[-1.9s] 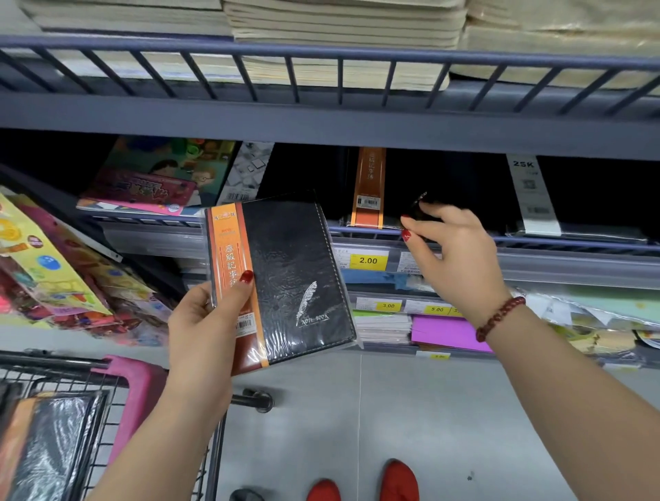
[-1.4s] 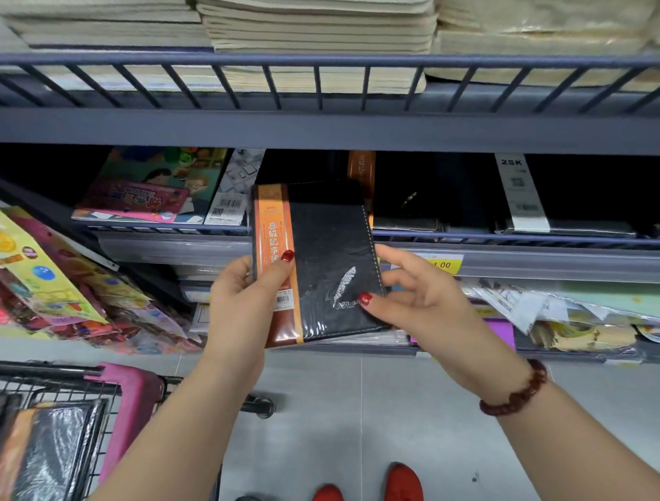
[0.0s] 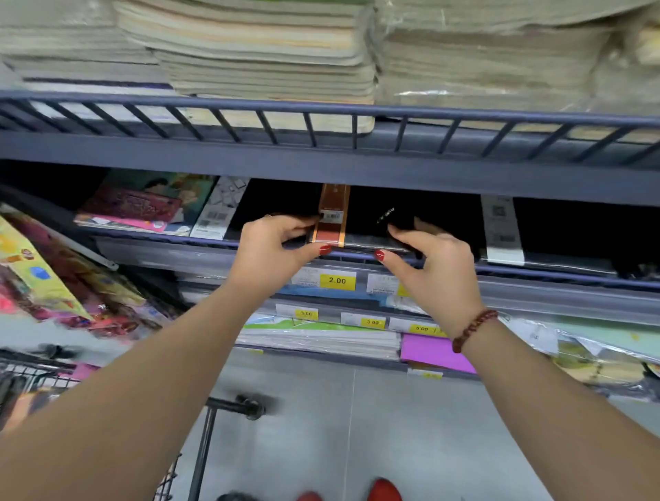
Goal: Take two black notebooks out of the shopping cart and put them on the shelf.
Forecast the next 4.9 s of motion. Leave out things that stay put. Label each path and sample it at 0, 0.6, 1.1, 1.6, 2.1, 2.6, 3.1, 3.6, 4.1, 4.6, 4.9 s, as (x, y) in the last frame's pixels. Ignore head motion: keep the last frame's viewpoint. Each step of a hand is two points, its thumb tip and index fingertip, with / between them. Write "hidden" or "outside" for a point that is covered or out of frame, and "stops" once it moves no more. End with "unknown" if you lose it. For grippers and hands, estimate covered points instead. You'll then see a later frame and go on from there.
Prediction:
black notebook with orange band: (36, 405) (36, 405) (36, 405) (36, 405) (36, 405) (36, 405) (36, 405) (35, 455) (31, 456) outside outside
black notebook with orange band: hidden hidden hidden hidden hidden hidden hidden hidden outside outside (36, 451)
left hand: (322, 247)/(312, 219) (171, 339)/(170, 278) unknown
right hand: (381, 253)/(390, 227) (340, 318)/(349, 251) outside unknown

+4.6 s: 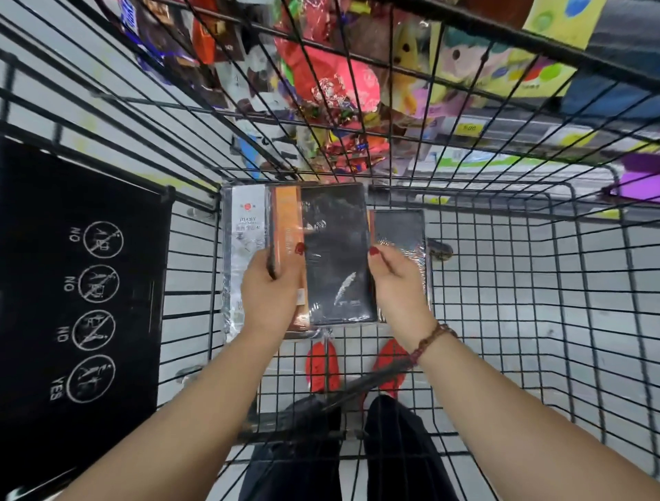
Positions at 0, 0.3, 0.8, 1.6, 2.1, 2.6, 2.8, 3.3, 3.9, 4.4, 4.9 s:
black notebook with orange band: (322, 254) (301, 260) (303, 260) (404, 269) hidden hidden hidden outside outside outside outside
black notebook with orange band: (400, 240) (388, 265) (388, 265) outside hidden hidden hidden outside outside outside outside
left hand: (296, 250)/(295, 250) (276, 253)/(273, 252) (278, 254)/(275, 254) (351, 245)/(354, 267) unknown
right hand: (369, 252)/(357, 253) (382, 273)/(424, 265) (391, 279)/(422, 270) outside unknown

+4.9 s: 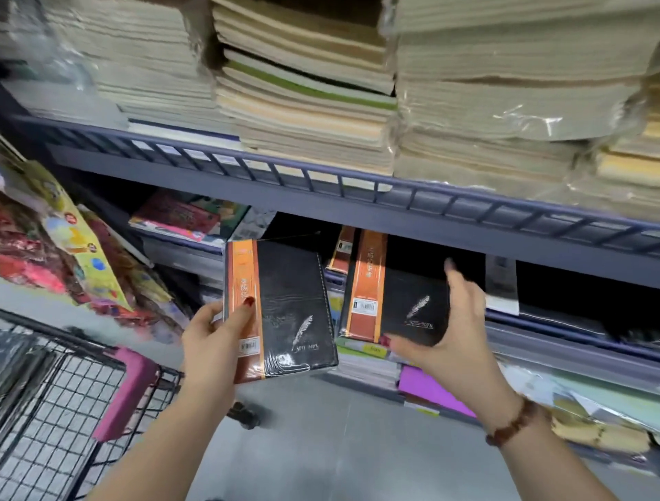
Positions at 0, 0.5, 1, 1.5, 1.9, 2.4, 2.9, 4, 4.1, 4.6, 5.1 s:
black notebook with orange band: (280, 308) (278, 299) (271, 290) (325, 282) (359, 271) (381, 249) (382, 250) (376, 246) stops
black notebook with orange band: (398, 291) (386, 265) (376, 254) (398, 262) hidden hidden hidden hidden hidden hidden hidden
left hand: (250, 302)/(245, 300) (247, 293)/(243, 290) (240, 282)/(238, 279) (302, 269)/(301, 260) (326, 324)/(309, 249) (357, 266)/(344, 222) (357, 267)/(345, 225) unknown
right hand: (384, 341)/(431, 267) (376, 295)/(388, 264) (366, 274)/(380, 246) (351, 313)/(358, 280) (359, 321)/(401, 266) (397, 272)/(427, 238) (398, 275)/(424, 240) outside unknown

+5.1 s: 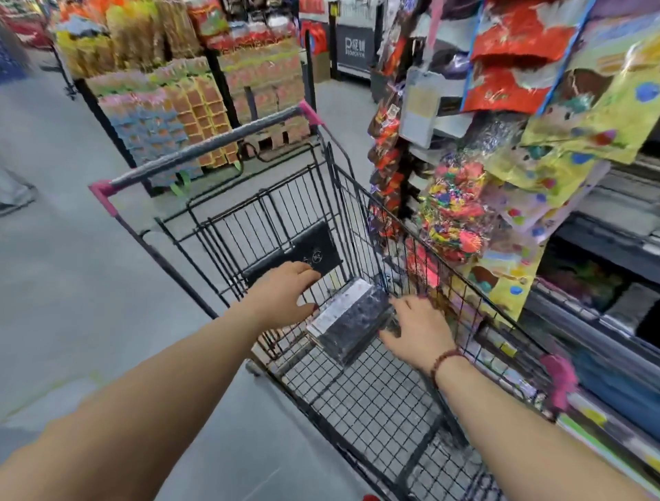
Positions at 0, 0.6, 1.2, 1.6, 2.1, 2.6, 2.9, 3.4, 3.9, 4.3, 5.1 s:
black notebook with white band: (349, 318) (349, 318) (349, 318) (358, 321) (378, 347) (392, 366) (395, 370) (392, 373) (422, 376) (495, 467) outside
black notebook with white band: hidden hidden hidden hidden (351, 307) (352, 318) (365, 329) (364, 331) (348, 304) (380, 312) outside
left hand: (320, 301)/(321, 267) (329, 295)/(330, 277) (340, 312)/(337, 299) (346, 307)/(344, 298) (344, 307)/(342, 297) (346, 311)/(341, 311) (353, 326)/(344, 325) (350, 319)/(346, 322) (339, 283)/(337, 284) (373, 276)/(374, 274) (509, 491)/(512, 483)
right hand: (378, 329)/(388, 298) (368, 310)/(382, 297) (359, 326)/(374, 325) (367, 319)/(368, 320) (389, 333)/(389, 346) (410, 352)/(406, 362) (408, 351)/(403, 357) (405, 354)/(401, 362) (452, 358)/(444, 374) (564, 468)/(535, 477) outside

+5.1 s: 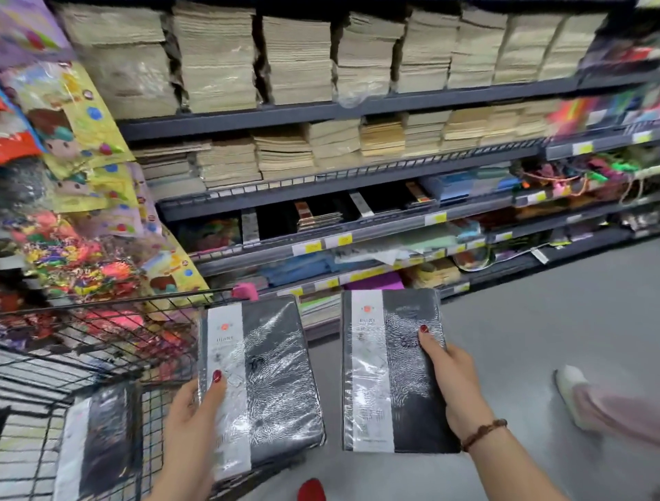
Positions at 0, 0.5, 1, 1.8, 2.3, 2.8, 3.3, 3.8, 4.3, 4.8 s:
black notebook with white band: (398, 372) (358, 292) (310, 258) (270, 236) (263, 235) (268, 227) (271, 223) (279, 218) hidden hidden
black notebook with white band: (262, 385) (252, 303) (245, 288) (228, 266) (228, 268) (232, 269) (240, 260) (247, 243) (270, 227) (263, 224)
left hand: (228, 376)/(223, 371) (222, 301)/(219, 301) (221, 291)/(208, 305) (203, 267)/(202, 274) (204, 270)/(202, 276) (208, 269)/(200, 277) (217, 256)/(202, 267) (226, 243)/(226, 249) (272, 245)/(256, 228) (257, 245)/(238, 231)
right hand: (416, 333)/(410, 341) (369, 257)/(367, 270) (307, 225)/(313, 240) (269, 227)/(273, 230) (264, 256)/(264, 231) (264, 242)/(258, 229) (262, 238)/(256, 225) (268, 234)/(262, 233) (286, 228)/(283, 215) (272, 235)/(276, 217)

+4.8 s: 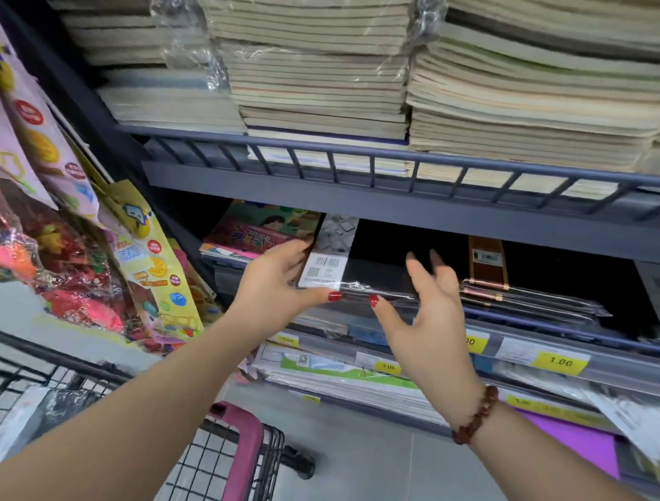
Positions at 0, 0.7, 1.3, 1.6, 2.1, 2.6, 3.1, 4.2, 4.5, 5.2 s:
black notebook with white band: (363, 258) (373, 251) (386, 256) (386, 256) (386, 256) hidden hidden hidden hidden hidden
black notebook with white band: (46, 413) (46, 413) (46, 413) (46, 413) (46, 413) (46, 413) (46, 413) (46, 413) outside (93, 491)
left hand: (333, 297)/(312, 242) (340, 281)/(315, 269) (292, 291)/(286, 251) (56, 363)/(82, 285) unknown
right hand: (374, 293)/(404, 245) (383, 277)/(412, 235) (378, 303)/(402, 251) (239, 367)/(259, 252) unknown

